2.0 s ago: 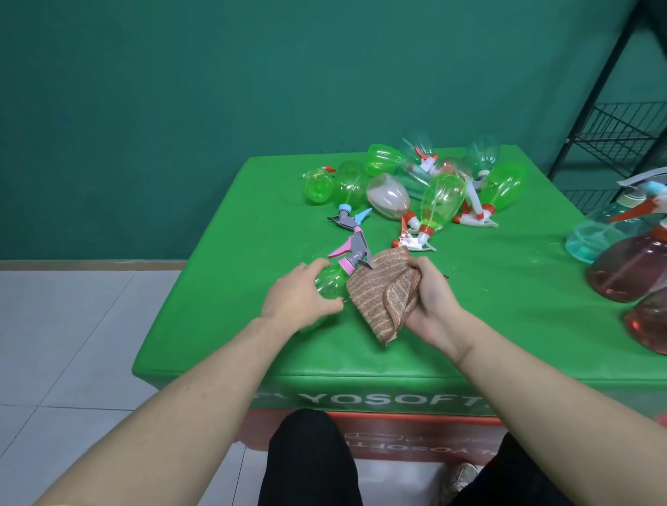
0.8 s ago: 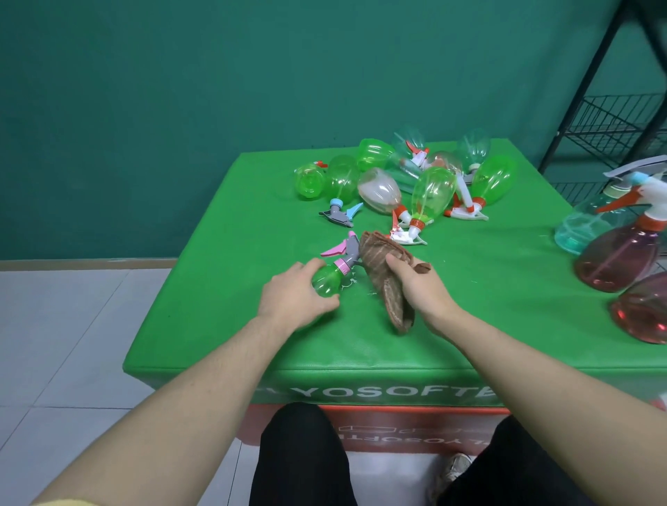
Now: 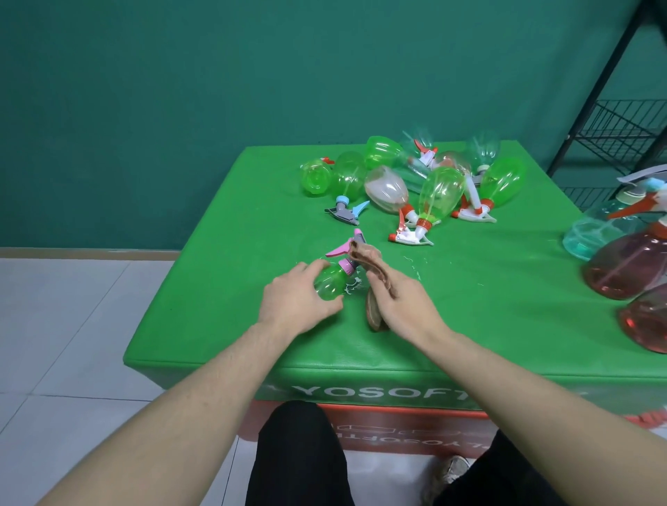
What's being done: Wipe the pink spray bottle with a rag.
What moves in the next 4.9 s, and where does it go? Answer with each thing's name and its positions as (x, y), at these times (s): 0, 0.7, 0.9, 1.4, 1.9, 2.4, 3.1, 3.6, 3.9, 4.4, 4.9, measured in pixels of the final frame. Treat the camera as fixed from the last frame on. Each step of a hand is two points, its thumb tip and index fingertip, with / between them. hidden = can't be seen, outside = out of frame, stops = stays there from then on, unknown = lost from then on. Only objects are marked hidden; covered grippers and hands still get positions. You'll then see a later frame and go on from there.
green spray bottle with pink and grey nozzle: (330, 282) (336, 293) (340, 294) (339, 291) (339, 297) (340, 298) (342, 299) (339, 302) (336, 296) (330, 286) (352, 278)
brown striped rag: (372, 282) (370, 279) (370, 278) (364, 265) (352, 268) (371, 278) (353, 274) (381, 269) (400, 259) (410, 282) (400, 286)
left hand: (342, 290)/(325, 252) (351, 299)/(340, 258) (354, 300)/(344, 260) (350, 302)/(329, 271) (353, 306)/(335, 274) (353, 308)/(334, 279) (353, 309)/(336, 281) (351, 317)/(339, 278) (347, 313)/(339, 266) (335, 316)/(326, 263) (366, 304)/(340, 250)
right hand: (369, 274)/(356, 266) (382, 294)/(365, 253) (376, 281)/(363, 251) (367, 274)/(351, 251) (355, 275)/(341, 257) (367, 275)/(362, 262) (346, 271)/(336, 257) (377, 245)/(389, 270) (405, 230)/(393, 253) (422, 257)/(404, 264) (412, 259)/(396, 264)

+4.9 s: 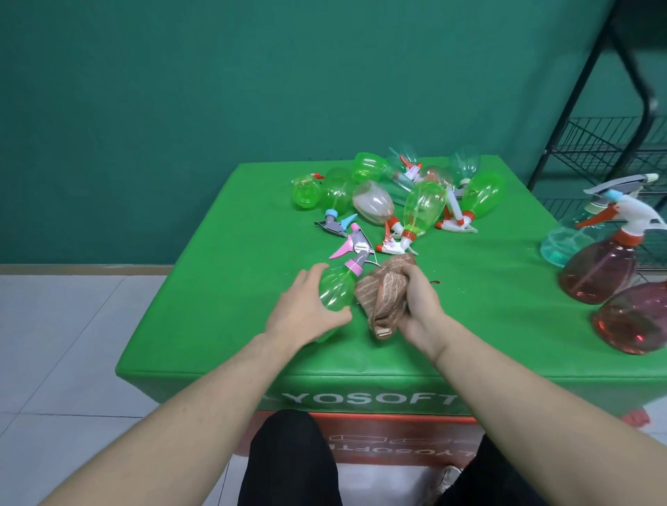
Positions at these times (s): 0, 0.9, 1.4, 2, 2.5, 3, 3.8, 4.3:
green spray bottle with pink and grey nozzle: (338, 287) (356, 285) (351, 291) (341, 289) (343, 283) (336, 283) (345, 293) (339, 292)
brown striped rag: (384, 294) (380, 297) (380, 263) (373, 273) (373, 282) (382, 294) (372, 258) (376, 281)
left hand: (351, 311)/(327, 261) (375, 310)/(345, 264) (359, 322)/(341, 266) (353, 314)/(333, 267) (368, 308)/(337, 261) (353, 299)/(334, 259) (337, 286)/(353, 285) (328, 281)/(354, 286)
right hand: (395, 268)/(380, 274) (386, 275)/(372, 288) (380, 272)/(373, 233) (381, 289)/(370, 251) (372, 268)/(363, 264) (389, 279)/(375, 290) (368, 259)/(354, 264) (385, 272)/(381, 285)

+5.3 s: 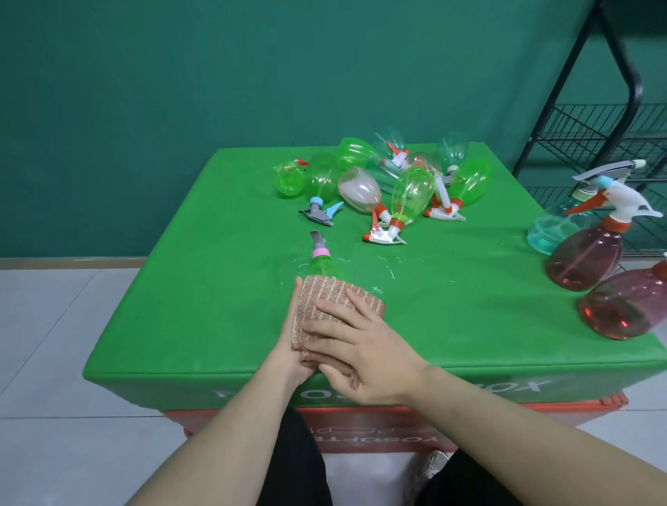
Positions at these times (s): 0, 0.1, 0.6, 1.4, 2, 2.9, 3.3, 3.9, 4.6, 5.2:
green spray bottle with pink and grey nozzle: (326, 287) (327, 286) (321, 304) (325, 290) (325, 303) (327, 293) (318, 307) (324, 289) (323, 306) (321, 290)
brown striped rag: (329, 313) (328, 310) (313, 270) (330, 310) (319, 269) (329, 297) (312, 271) (325, 307) (316, 272) (325, 309)
left hand: (308, 286)/(348, 307) (304, 280)/(349, 297) (314, 286)/(340, 281) (308, 279)/(346, 293) (314, 288)/(340, 283) (312, 289)/(341, 292) (306, 289)/(334, 282) (295, 280)/(342, 294) (311, 295)/(336, 289) (298, 283)/(346, 296)
right hand: (322, 361)/(305, 342) (320, 353)/(305, 334) (315, 285)/(309, 255) (327, 347)/(317, 301) (317, 270)/(322, 241) (314, 325)/(303, 295) (311, 272)/(316, 240) (320, 337)/(306, 305) (318, 272)/(314, 244) (321, 338)/(308, 305)

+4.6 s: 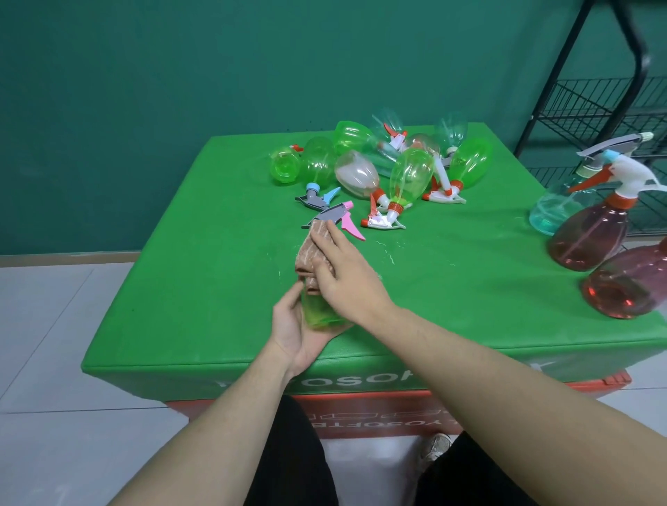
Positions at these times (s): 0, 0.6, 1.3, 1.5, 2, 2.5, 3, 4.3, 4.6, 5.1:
green spray bottle with pink and grey nozzle: (321, 292) (319, 276) (321, 293) (317, 293) (318, 275) (320, 289) (320, 289) (316, 292) (324, 287) (320, 277)
brown striped rag: (313, 258) (323, 295) (310, 265) (311, 266) (325, 304) (309, 273) (305, 279) (307, 267) (319, 285) (324, 292)
left hand: (309, 282)/(334, 275) (295, 269)/(345, 281) (314, 279)/(336, 270) (309, 277)/(335, 269) (290, 269)/(348, 287) (315, 280)/(336, 271) (306, 281)/(332, 271) (307, 277)/(334, 270) (301, 273)/(340, 271) (301, 272)/(345, 281)
right hand: (315, 258)/(311, 230) (319, 324)/(306, 291) (312, 264)/(306, 237) (315, 266)/(311, 239) (321, 333)/(308, 298) (314, 275)/(307, 247) (312, 277)/(304, 252) (315, 258)/(309, 238) (316, 297)/(302, 273) (320, 321)/(301, 292)

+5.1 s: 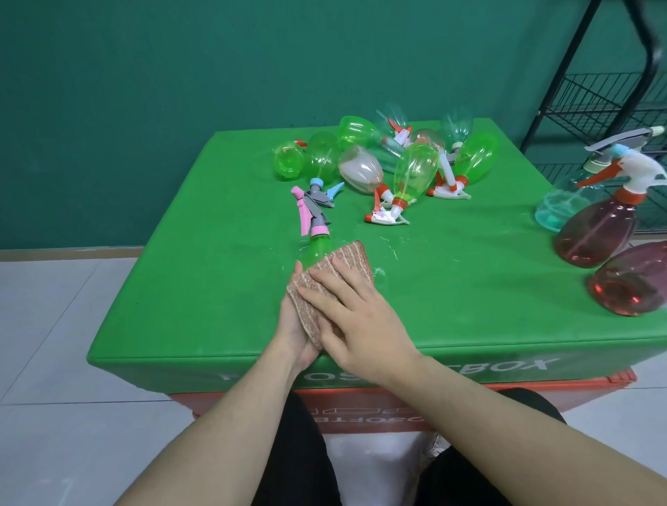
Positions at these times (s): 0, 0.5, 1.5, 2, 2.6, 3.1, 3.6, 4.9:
green spray bottle with pink and grey nozzle: (323, 271) (321, 287) (327, 275) (317, 285) (320, 270) (325, 290) (319, 275) (317, 280)
brown striped rag: (327, 286) (312, 254) (324, 266) (304, 269) (323, 294) (316, 252) (317, 284) (305, 273)
left hand: (304, 266)/(348, 275) (313, 272)/(340, 266) (321, 275)/(342, 267) (312, 274)/(336, 265) (300, 261)/(352, 279) (314, 274)/(341, 267) (298, 265)/(342, 269) (305, 271)/(333, 262)
right hand: (323, 315)/(304, 286) (319, 241)/(317, 224) (317, 286)/(305, 265) (312, 268)/(303, 249) (326, 329)/(304, 299) (313, 256)/(308, 225) (316, 307)/(303, 279) (305, 285)/(297, 259)

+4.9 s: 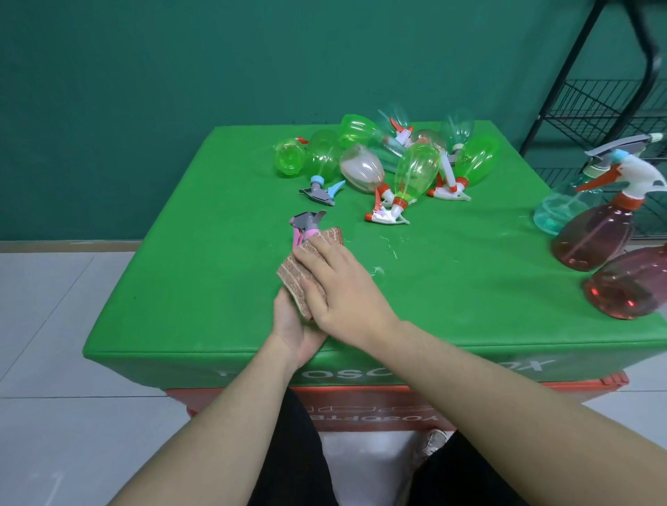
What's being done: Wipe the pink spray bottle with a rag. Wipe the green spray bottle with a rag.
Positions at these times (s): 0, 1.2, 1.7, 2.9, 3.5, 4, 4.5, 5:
green spray bottle with pink and grey nozzle: (317, 278) (369, 245) (378, 233) (412, 254) (452, 227) (525, 221) (548, 213) (545, 220)
brown striped rag: (305, 270) (397, 224) (413, 279) (451, 291) (532, 285) (543, 294) (544, 293) (532, 292)
left hand: (305, 268)/(333, 260) (339, 235)/(408, 232) (407, 241)/(394, 236) (450, 278)/(413, 249) (490, 245)/(436, 217) (558, 240)/(491, 193) (572, 240)/(523, 197) (529, 233)/(499, 211)
right hand: (306, 281)/(298, 255) (413, 221)/(393, 212) (443, 224)/(391, 226) (480, 246)/(430, 249) (552, 231)/(523, 254) (553, 279)/(542, 273) (553, 275)/(544, 272) (539, 274)/(534, 272)

